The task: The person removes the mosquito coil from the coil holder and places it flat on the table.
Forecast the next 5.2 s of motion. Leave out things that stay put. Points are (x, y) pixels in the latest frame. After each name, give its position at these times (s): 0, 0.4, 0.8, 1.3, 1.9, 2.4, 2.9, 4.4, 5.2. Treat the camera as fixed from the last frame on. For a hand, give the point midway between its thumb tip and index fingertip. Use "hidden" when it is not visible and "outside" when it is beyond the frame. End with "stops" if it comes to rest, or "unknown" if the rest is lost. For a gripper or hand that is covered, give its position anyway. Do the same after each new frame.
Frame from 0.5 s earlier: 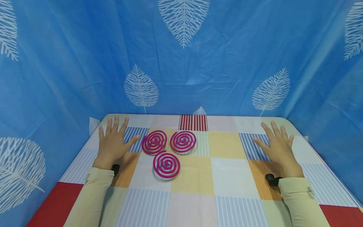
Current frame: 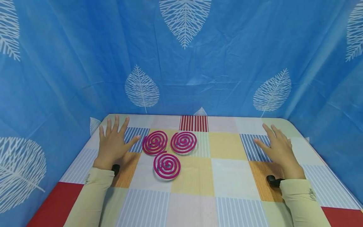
left hand: (133, 128) (134, 129) (134, 130) (135, 131) (138, 131) (141, 132) (145, 134) (155, 149) (156, 153)
right hand: (262, 131) (261, 133) (258, 136) (253, 138) (246, 142) (240, 143) (234, 146) (221, 151) (213, 153)

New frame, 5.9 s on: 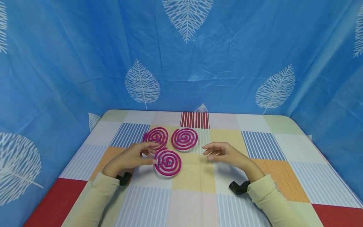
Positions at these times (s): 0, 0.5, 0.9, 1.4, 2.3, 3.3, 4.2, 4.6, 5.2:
magenta spiral mosquito coil: (168, 163) (168, 163) (168, 163) (168, 163) (168, 164) (167, 164) (168, 161) (167, 159) (169, 155)
right hand: (207, 154) (201, 155) (195, 158) (188, 158) (180, 160) (179, 160) (180, 158) (180, 156) (182, 151)

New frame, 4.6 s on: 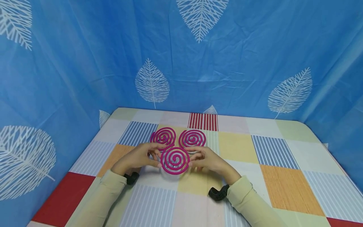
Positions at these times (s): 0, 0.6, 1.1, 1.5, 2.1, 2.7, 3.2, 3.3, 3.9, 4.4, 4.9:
magenta spiral mosquito coil: (175, 160) (177, 156) (178, 154) (181, 153) (188, 152) (195, 150) (200, 149) (202, 149) (208, 147) (214, 145) (218, 143)
left hand: (165, 157) (166, 153) (167, 151) (169, 149) (177, 149) (183, 148) (189, 146) (190, 145) (196, 144) (201, 142) (206, 140)
right hand: (188, 157) (190, 153) (191, 152) (193, 152) (200, 151) (206, 150) (212, 148) (213, 148) (220, 146) (224, 144) (230, 142)

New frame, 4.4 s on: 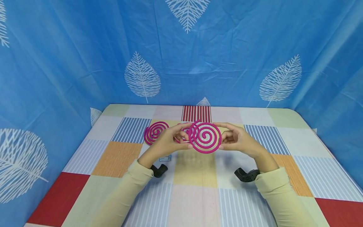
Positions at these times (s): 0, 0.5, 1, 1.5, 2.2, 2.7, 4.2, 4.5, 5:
magenta spiral mosquito coil: (206, 137) (210, 135) (216, 132) (219, 130) (223, 129) (226, 129) (232, 131) stops
left hand: (193, 135) (198, 133) (204, 130) (207, 128) (211, 127) (215, 128) (222, 129) stops
right hand: (216, 136) (221, 134) (228, 131) (231, 129) (236, 128) (238, 129) (243, 131) stops

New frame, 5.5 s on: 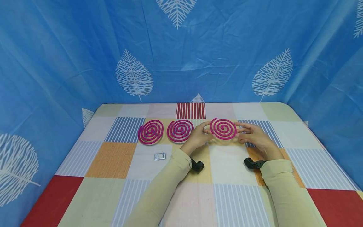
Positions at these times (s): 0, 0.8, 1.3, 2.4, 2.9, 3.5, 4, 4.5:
right hand: (237, 129) (236, 133) (236, 134) (237, 134) (236, 133) (234, 130) (230, 127) (227, 126)

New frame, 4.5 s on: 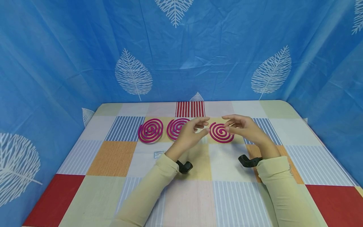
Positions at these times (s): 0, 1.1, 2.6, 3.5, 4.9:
left hand: (211, 124) (200, 124) (170, 124) (155, 124) (148, 124)
right hand: (226, 124) (219, 125) (206, 129) (196, 132) (182, 132)

